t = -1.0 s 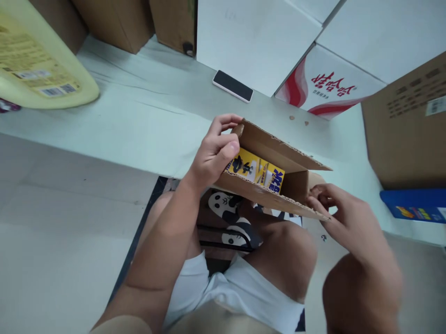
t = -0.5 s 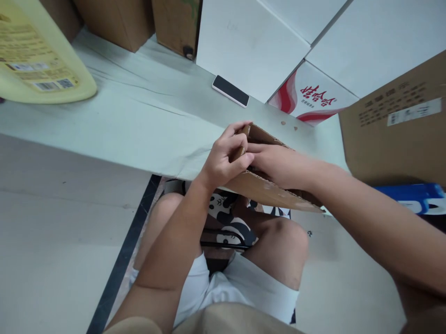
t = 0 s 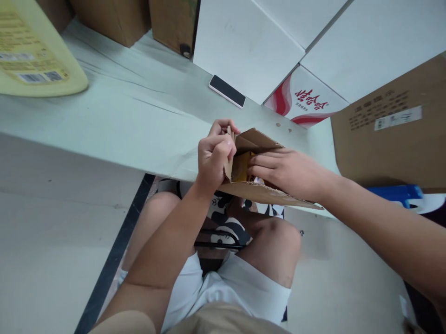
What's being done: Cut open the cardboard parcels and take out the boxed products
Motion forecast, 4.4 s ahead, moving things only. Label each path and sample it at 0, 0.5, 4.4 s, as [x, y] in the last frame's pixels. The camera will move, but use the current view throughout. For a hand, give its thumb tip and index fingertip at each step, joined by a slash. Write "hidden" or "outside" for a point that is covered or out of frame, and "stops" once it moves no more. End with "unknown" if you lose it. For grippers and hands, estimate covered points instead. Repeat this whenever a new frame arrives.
narrow plain cardboard parcel: [263, 174] [262, 170] [256, 117]
yellow product box with blue lettering: [242, 167] [279, 173] hidden
left hand: [231, 139]/[224, 164] [227, 137]/[221, 164] [261, 193]/[255, 198]
right hand: [256, 176]/[253, 177] [305, 181]/[297, 177] unknown

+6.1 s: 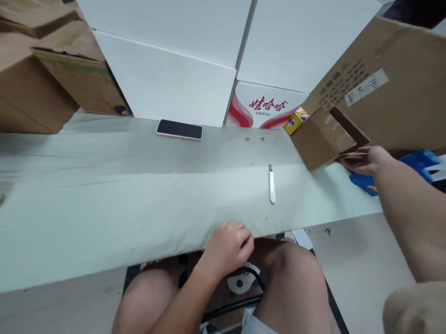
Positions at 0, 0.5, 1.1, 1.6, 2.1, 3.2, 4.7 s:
narrow plain cardboard parcel: [328, 138] [307, 120] [307, 120] [307, 120] [307, 120] [307, 120] hidden
plain taped cardboard parcel: [29, 93] [29, 93] [29, 93] [29, 93] [48, 98] [191, 197] [249, 206]
white utility knife: [272, 185] [272, 185] [272, 185] hidden hidden [251, 179] [312, 221]
left hand: [250, 238]/[243, 250] [252, 236]/[246, 246] [237, 246]/[232, 259] [226, 250]/[224, 259] unknown
right hand: [354, 150]/[347, 145] [313, 128]/[298, 136] [248, 195]/[244, 189] [34, 152]/[8, 128] [21, 128]/[0, 106] [258, 188]/[250, 178] [298, 221]/[286, 231]

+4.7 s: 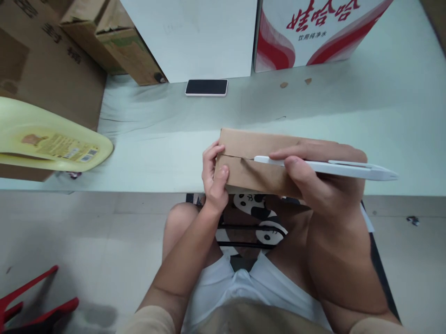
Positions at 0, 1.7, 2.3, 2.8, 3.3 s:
white utility knife: [324, 168] [329, 172] [374, 176] [380, 179] hidden
right hand: [283, 155]/[269, 167] [289, 157]/[274, 170] [351, 154]/[319, 170] [356, 159]/[326, 172] unknown

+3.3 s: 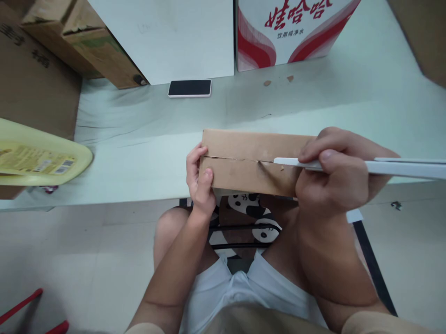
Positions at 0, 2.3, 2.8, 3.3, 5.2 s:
plain taped cardboard parcel: [255, 162] [247, 162] [227, 162] hidden [229, 151]
yellow cream puff snack box: hidden hidden [223, 173] [223, 173] [254, 124]
left hand: [208, 174]/[204, 151] [191, 158]/[193, 153] [140, 171]/[193, 163] [101, 182]/[140, 178] [224, 136]/[225, 99]

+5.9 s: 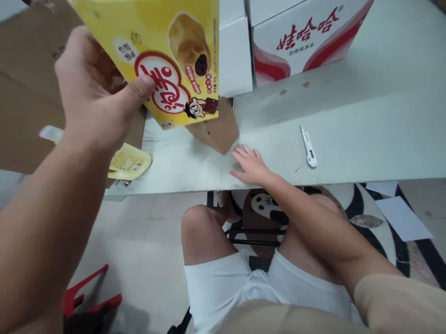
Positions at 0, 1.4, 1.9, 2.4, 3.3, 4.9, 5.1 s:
plain taped cardboard parcel: [217, 130] [217, 130] [217, 130] [217, 130] [186, 121] outside outside
yellow cream puff snack box: [164, 58] [280, 145] [386, 116] [378, 62] [353, 59] hidden hidden
left hand: [155, 72]/[147, 22] [246, 138]/[252, 133] [246, 170]/[245, 159] stops
right hand: [230, 171]/[229, 152] [306, 142]/[317, 126] [387, 135]/[413, 121] [362, 87]/[372, 68] [204, 103]/[218, 119] [360, 74]/[396, 34] [324, 137]/[327, 122]

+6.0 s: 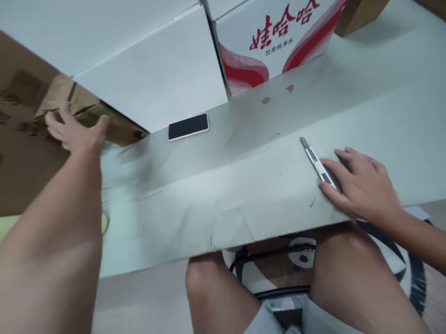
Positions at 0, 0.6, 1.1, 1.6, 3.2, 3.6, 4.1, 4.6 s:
white utility knife: [318, 165] [318, 165] [318, 165] [322, 159] hidden hidden hidden outside
cardboard parcel with green coconut print: [108, 119] [115, 145] [123, 178] [205, 218] [224, 239] [239, 223] stops
right hand: [319, 181]/[314, 162] [320, 178]/[316, 161] [328, 176]/[320, 160] [332, 176]/[322, 160] unknown

